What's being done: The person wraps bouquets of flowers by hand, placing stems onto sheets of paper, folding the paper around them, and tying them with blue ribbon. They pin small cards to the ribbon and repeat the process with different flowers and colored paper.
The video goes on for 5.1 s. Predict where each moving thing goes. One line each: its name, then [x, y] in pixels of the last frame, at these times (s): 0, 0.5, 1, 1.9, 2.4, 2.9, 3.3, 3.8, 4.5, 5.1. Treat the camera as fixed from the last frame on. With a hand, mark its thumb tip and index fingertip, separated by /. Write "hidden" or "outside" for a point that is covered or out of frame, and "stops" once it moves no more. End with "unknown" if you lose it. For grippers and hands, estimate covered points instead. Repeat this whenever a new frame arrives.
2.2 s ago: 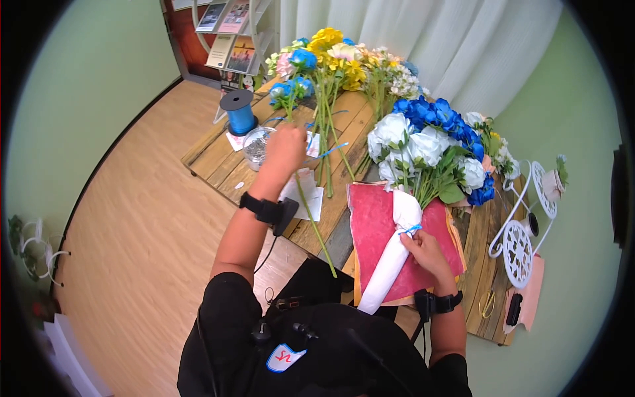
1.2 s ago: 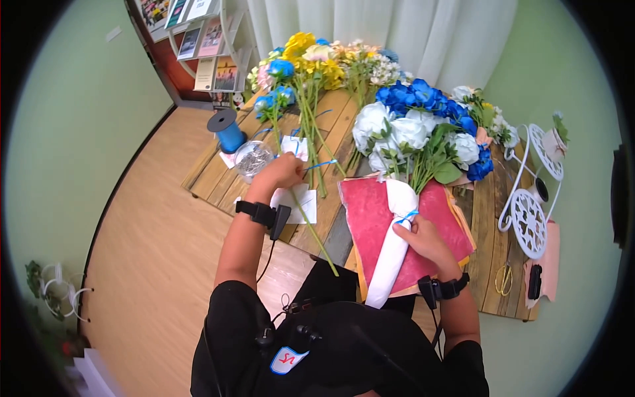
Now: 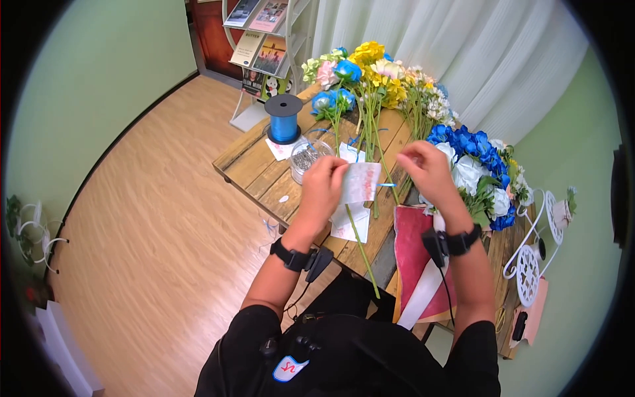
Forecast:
white card with pink print: [360, 183] [292, 147] [308, 148] [296, 146] [292, 145] [295, 147] [293, 146] [301, 147] [441, 239] [450, 250]
small metal pin: hidden hidden hidden hidden hidden hidden hidden [335, 137] [469, 214] [475, 228]
left hand: [344, 165]/[341, 164] [264, 145]/[265, 147] [278, 143]/[278, 146] [265, 143]/[265, 145] [262, 144]/[263, 146] [264, 144]/[265, 145] [263, 143]/[263, 145] [270, 144]/[270, 145] [422, 224]/[428, 224] [453, 232]/[452, 226]
right hand: [400, 159]/[404, 156] [320, 161]/[320, 156] [325, 161]/[324, 158] [315, 157]/[317, 151] [318, 155]/[318, 150] [323, 156]/[320, 157] [324, 156]/[324, 155] [339, 145]/[337, 142] [473, 218]/[470, 214] [478, 227]/[479, 227]

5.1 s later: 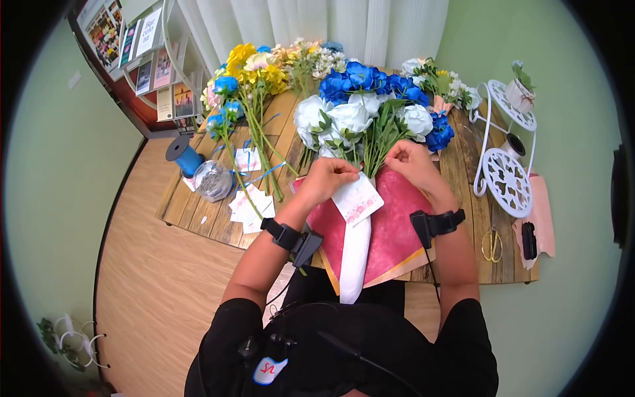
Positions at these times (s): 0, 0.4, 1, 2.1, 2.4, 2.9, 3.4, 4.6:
white card with pink print: [358, 199] [362, 194] [372, 190] [376, 188] [376, 188] [377, 190] [377, 190] [363, 195]
small metal pin: [384, 163] [372, 168] [367, 164] [364, 173] [365, 174] [363, 174] [365, 176] hidden
left hand: [357, 179]/[355, 174] [362, 179]/[359, 173] [366, 207]/[365, 180] [368, 209]/[365, 179] [369, 210]/[365, 180] [368, 209]/[364, 181] [369, 210]/[365, 181] [340, 182]/[335, 174]
right hand: [388, 160]/[389, 159] [375, 161]/[378, 159] [368, 162]/[370, 165] [365, 170]/[366, 174] [367, 171]/[369, 175] [371, 176]/[366, 174] [375, 181]/[370, 178] [353, 225]/[362, 206]

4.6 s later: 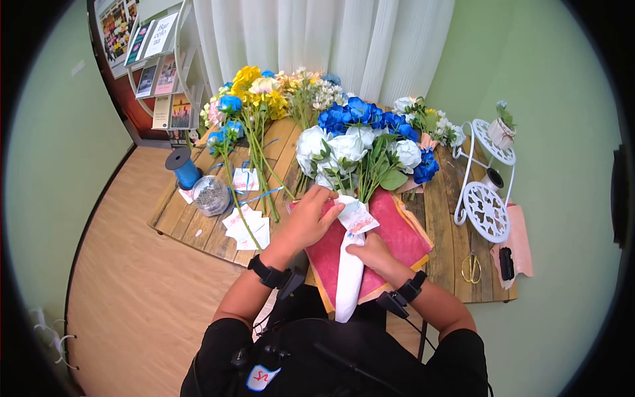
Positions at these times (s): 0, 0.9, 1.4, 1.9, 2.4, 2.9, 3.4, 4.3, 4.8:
blue and white bouquet in white paper: [357, 177] [383, 77] [371, 96] [359, 101] stops
white and yellow bouquet in pink paper: [429, 129] [429, 129] [429, 129] [418, 127] [430, 125] [454, 90] [378, 166] [348, 168] [348, 168]
white card with pink print: [358, 218] [386, 102] [368, 104] [363, 119] [363, 119] [363, 119] hidden hidden hidden
white card with pink print: hidden hidden hidden hidden hidden hidden [245, 230] [252, 228] [241, 173]
left hand: [340, 206]/[335, 198] [344, 201]/[336, 194] [352, 192]/[346, 188] [345, 191]/[337, 185] [348, 195]/[340, 190] [346, 193]/[337, 188] [334, 177]/[327, 170] [240, 214]/[240, 209] [241, 203]/[237, 198]
right hand: [345, 247]/[353, 230] [381, 133]/[387, 124] [363, 127]/[372, 124] [398, 144]/[415, 139] [419, 146]/[427, 149] [443, 132]/[454, 129] [386, 229]/[390, 220] [260, 225]/[269, 226] [259, 177]/[266, 178]

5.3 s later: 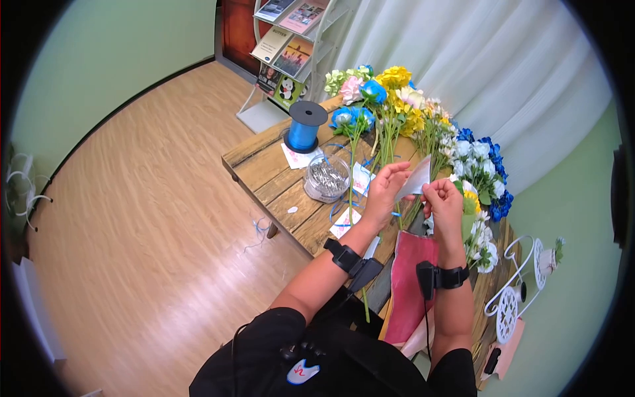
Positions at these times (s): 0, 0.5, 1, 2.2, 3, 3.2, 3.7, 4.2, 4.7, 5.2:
white card with pink print: [416, 180] [403, 189] [386, 225] [389, 227] [380, 226] [383, 227] stops
left hand: [399, 170]/[408, 164] [403, 198]/[412, 189] [393, 233]/[389, 247] [392, 227]/[390, 245] [383, 225]/[382, 239] [387, 226]/[385, 243] [393, 221]/[389, 242] [387, 221]/[384, 241] [387, 224]/[387, 242] [391, 224]/[387, 241]
right hand: [426, 183]/[429, 188] [395, 158]/[390, 157] [339, 183]/[344, 180] [343, 169]/[346, 168] [340, 182]/[344, 181] [341, 174]/[348, 172] [345, 167]/[346, 169] [334, 171]/[331, 166] [333, 177]/[333, 174] [349, 154]/[348, 153]

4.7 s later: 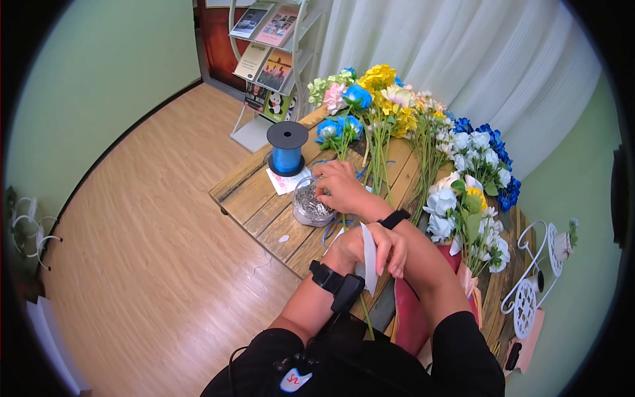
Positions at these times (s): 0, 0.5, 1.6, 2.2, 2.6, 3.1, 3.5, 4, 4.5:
white card with pink print: [369, 258] [372, 257] [461, 272] [469, 290] [473, 288] [475, 299] [482, 302] [481, 303] hidden
small metal pin: hidden [329, 174] [503, 265] [498, 263] [497, 261] [485, 262] [480, 265] [481, 267] [475, 270]
left hand: [372, 257]/[375, 273] [377, 255]/[377, 270] [462, 280]/[467, 242] [469, 290]/[476, 269] [476, 283]/[476, 277] [472, 288]/[479, 278] [470, 313]/[481, 297] [468, 317]/[483, 295] unknown
right hand: [322, 199]/[321, 196] [332, 175]/[331, 174] [509, 266]/[506, 267] [503, 264]/[500, 262] [503, 260]/[500, 259] [488, 263]/[486, 264] [482, 266]/[480, 268] [483, 267]/[480, 271] [477, 270]/[474, 272]

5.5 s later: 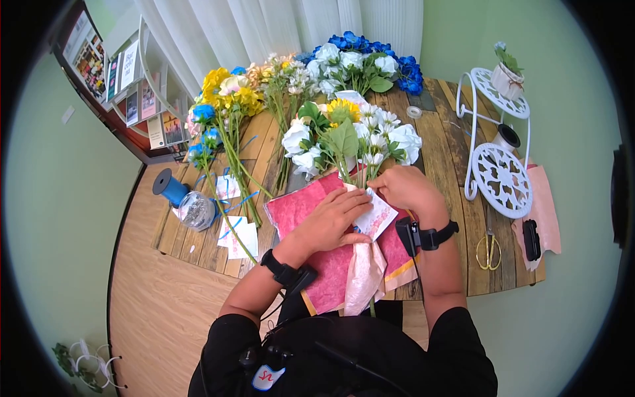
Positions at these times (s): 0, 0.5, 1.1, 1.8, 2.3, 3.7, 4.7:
white and yellow bouquet in pink paper: [357, 169] [357, 169] [351, 170] [358, 76] [412, 78] [358, 97] hidden
bunch of peach flowers and white daisies: [282, 95] [282, 95] [282, 95] [282, 95] [282, 95] [279, 92] [274, 14]
right hand: [382, 190]/[373, 188] [379, 190]/[392, 192] [349, 243]/[362, 226] [386, 161]/[390, 145] [417, 109]/[421, 111] [282, 118]/[286, 121] [295, 68]/[307, 81]

